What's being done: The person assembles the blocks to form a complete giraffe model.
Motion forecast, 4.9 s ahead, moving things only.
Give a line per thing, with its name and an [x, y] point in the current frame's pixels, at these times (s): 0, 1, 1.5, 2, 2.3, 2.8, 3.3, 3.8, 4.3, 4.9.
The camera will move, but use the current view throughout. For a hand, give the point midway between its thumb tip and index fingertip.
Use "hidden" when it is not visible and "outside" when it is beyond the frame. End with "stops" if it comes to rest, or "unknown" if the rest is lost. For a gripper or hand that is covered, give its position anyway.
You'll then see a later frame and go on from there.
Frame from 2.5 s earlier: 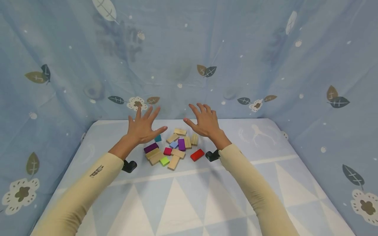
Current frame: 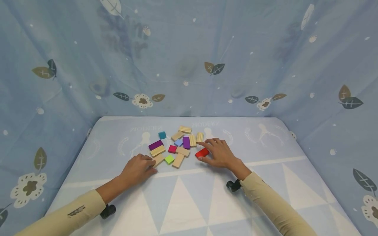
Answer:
plain wooden block: [158, 160] [168, 175] [174, 183] [176, 188] stops
red rectangular block: [202, 153] [202, 153] [202, 153] [202, 153] [202, 153] [202, 155] [201, 154] [200, 154] [189, 163] [181, 175]
left hand: [154, 168] [164, 180] [169, 189] [171, 193] [171, 196] [171, 196] [171, 191] [168, 185] stops
right hand: [197, 151] [198, 153] [199, 154] [200, 155] [200, 155] [200, 155] [201, 155] [200, 155] [189, 164] [181, 175]

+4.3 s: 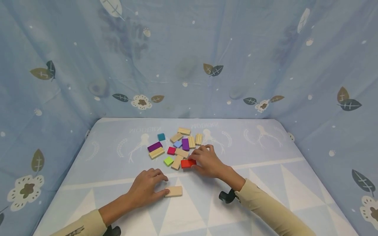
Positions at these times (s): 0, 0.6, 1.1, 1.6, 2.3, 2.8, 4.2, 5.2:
red rectangular block: [188, 163] [180, 175] [176, 179] [175, 182] [175, 183] [175, 182] stops
plain wooden block: [181, 153] [181, 153] [181, 153] [181, 153] [181, 153] [181, 153] [182, 152] [191, 164]
right hand: [188, 164] [180, 176] [176, 181] [175, 183] [175, 191] [178, 188] [184, 156] [194, 166]

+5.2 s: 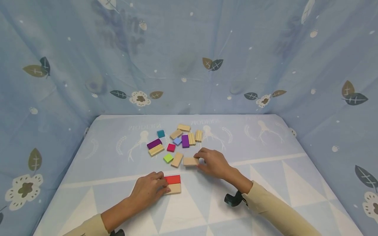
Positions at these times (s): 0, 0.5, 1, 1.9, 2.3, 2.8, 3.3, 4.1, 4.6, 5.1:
plain wooden block: [191, 161] [188, 182] [189, 185] stops
plain wooden block: [177, 159] [177, 159] [177, 159] [177, 159] [176, 161] [176, 162] [180, 164] [187, 176] stops
right hand: [194, 163] [190, 182] [191, 186] [186, 184] [180, 162] [177, 160] [183, 165] [190, 177] [188, 184] [187, 184]

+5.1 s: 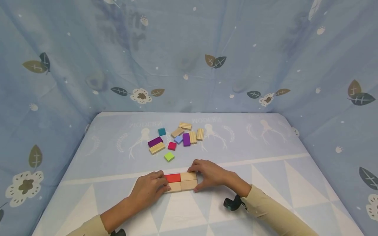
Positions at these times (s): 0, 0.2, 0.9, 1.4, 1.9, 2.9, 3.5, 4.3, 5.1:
striped wooden block: [193, 138] [193, 138] [193, 138] [193, 138] [193, 138] [192, 179] [190, 201] [192, 199] [191, 198]
right hand: [188, 183] [188, 183] [188, 149] [191, 141] [191, 141] [191, 184] [189, 206] [187, 199] [177, 146]

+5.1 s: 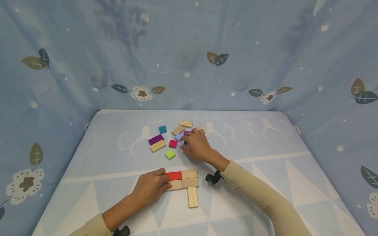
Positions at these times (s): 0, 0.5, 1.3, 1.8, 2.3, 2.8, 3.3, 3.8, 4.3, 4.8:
light blue square block: [178, 137] [179, 138] [186, 149] [192, 179] [195, 217] [194, 216] [194, 212] stops
left hand: [168, 187] [168, 187] [168, 187] [167, 187] [168, 186] [168, 187] [168, 187] [168, 186] [168, 153] [159, 141]
right hand: [178, 145] [176, 141] [184, 151] [190, 183] [194, 222] [194, 221] [193, 217] [191, 210] stops

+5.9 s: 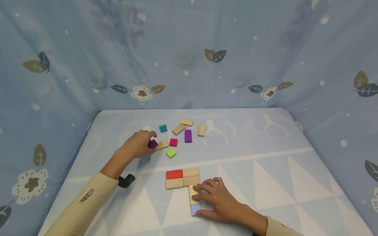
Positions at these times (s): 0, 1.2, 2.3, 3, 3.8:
dark purple rectangular block: [152, 144] [175, 198] stops
lime green square block: [171, 153] [171, 153] [171, 153] [172, 152] [171, 203]
left hand: [153, 145] [174, 202] [166, 174] [171, 154] [173, 206]

